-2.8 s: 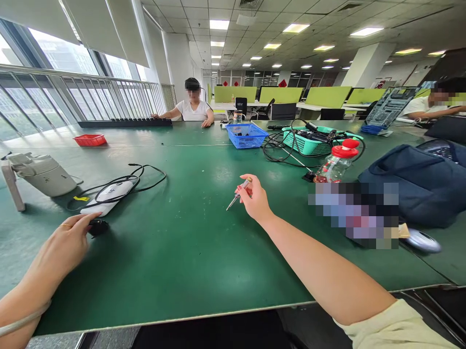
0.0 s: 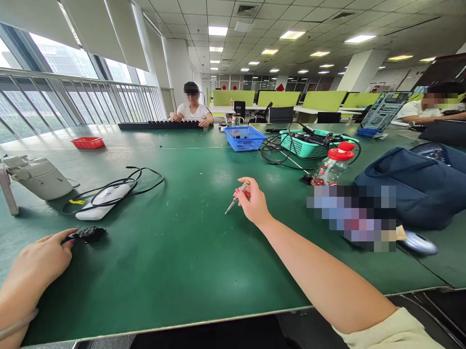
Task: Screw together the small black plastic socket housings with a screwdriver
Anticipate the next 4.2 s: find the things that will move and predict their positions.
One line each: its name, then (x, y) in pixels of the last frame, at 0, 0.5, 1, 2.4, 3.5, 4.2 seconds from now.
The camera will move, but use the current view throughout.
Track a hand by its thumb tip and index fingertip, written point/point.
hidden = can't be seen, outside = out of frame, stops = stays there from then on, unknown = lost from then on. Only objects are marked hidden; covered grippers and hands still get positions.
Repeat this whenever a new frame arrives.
black plastic socket housing: (92, 234) (97, 231) hidden (221, 217) stops
left hand: (74, 237)/(74, 231) (90, 234)/(102, 220) unknown
right hand: (237, 191)/(238, 184) (237, 191)/(238, 183) (237, 190)/(239, 182) (234, 193)/(240, 186) (240, 184)/(246, 172) (238, 193)/(240, 178)

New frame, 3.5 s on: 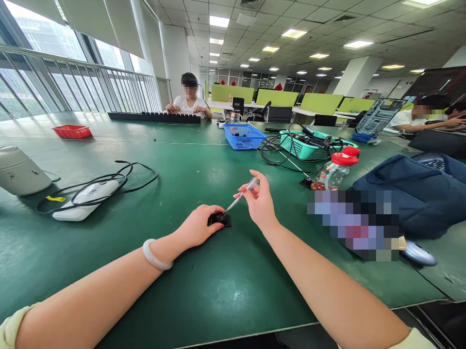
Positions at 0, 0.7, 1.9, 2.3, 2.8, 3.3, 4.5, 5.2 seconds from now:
slim silver screwdriver: (242, 195) (238, 198) (237, 195) (238, 196) (238, 199) (236, 199) (241, 205) (237, 216)
right hand: (242, 187)/(249, 174) (240, 197)/(244, 181) (240, 191)/(244, 176) (240, 191)/(245, 179) (241, 192)/(245, 183) (238, 191)/(245, 183) (237, 197)/(246, 197) (228, 217)/(233, 219)

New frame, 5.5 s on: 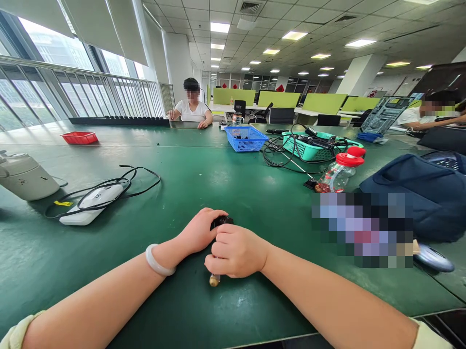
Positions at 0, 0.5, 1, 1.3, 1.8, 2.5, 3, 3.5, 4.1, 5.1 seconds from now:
slim silver screwdriver: (216, 271) (225, 256) (244, 214) (234, 232) (249, 202) (239, 205) (235, 209) (247, 195) (246, 201) (246, 195)
left hand: (221, 228)/(229, 217) (221, 226)/(228, 218) (224, 225)/(228, 215) (224, 226)/(227, 211) (222, 228)/(225, 205) (223, 226)/(227, 216) (223, 226)/(228, 217) (223, 222)/(228, 215) (223, 223)/(228, 211) (214, 213)/(216, 211)
right hand: (211, 260)/(214, 263) (216, 250)/(219, 251) (237, 210)/(238, 214) (225, 232)/(226, 232) (245, 198)/(246, 205) (231, 204)/(237, 210) (232, 209)/(232, 210) (249, 192)/(257, 179) (245, 200)/(250, 182) (247, 195)/(251, 184)

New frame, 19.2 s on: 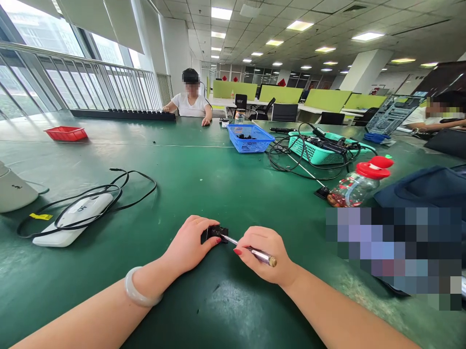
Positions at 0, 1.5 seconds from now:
slim silver screwdriver: (249, 249) (239, 267)
right hand: (237, 248)/(239, 257) (223, 265)/(239, 271)

